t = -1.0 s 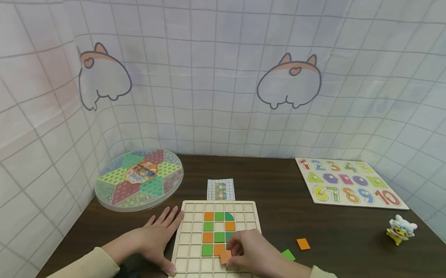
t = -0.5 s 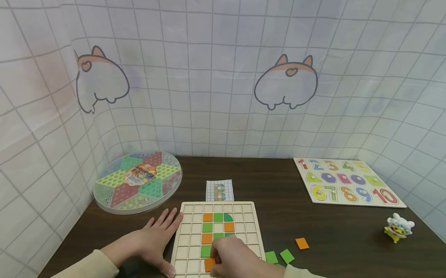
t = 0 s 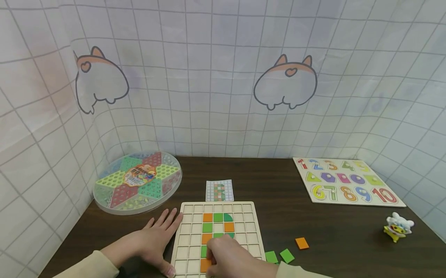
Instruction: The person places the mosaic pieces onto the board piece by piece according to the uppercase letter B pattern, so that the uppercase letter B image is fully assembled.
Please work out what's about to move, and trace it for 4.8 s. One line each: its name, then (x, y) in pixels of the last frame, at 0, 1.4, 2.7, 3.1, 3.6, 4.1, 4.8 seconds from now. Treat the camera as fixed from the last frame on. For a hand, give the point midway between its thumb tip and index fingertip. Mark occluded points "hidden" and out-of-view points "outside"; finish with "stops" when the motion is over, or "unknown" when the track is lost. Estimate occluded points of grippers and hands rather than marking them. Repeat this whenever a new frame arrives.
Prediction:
green square tile: (287, 256) (287, 256) (287, 256) (285, 253) (265, 250) (228, 265) (207, 277)
right hand: (210, 265) (208, 263) (281, 252) (281, 251) (262, 248) (229, 262) (210, 274)

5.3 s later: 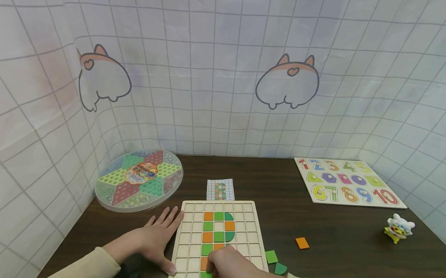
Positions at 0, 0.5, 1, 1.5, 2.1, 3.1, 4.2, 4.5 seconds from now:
orange square tile: (302, 243) (302, 243) (302, 243) (302, 243) (302, 243) (292, 235) (221, 274) (220, 277)
right hand: (210, 273) (210, 274) (210, 273) (226, 260) (292, 230) (287, 235) (222, 270) (223, 273)

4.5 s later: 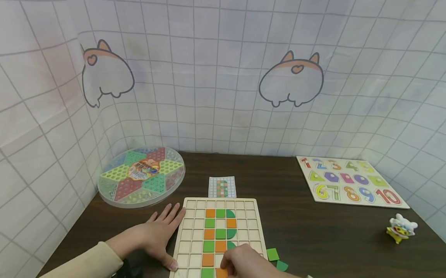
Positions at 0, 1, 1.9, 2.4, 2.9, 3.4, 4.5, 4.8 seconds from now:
green square tile: (272, 254) (272, 254) (272, 254) (272, 252) (273, 244) (265, 236) (233, 260) (233, 261)
right hand: (224, 269) (220, 269) (271, 242) (268, 247) (271, 243) (262, 235) (234, 259) (234, 257)

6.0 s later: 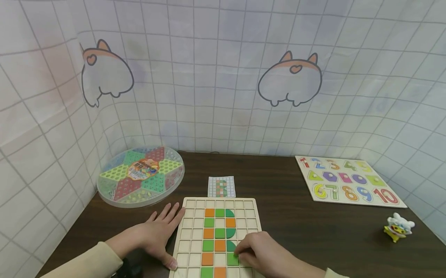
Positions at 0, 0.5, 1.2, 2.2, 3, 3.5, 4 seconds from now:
teal quarter-circle tile: (280, 265) (280, 265) (279, 265) (254, 258) (233, 274) stops
right hand: (236, 253) (271, 245) (273, 261) (249, 250) (234, 268) stops

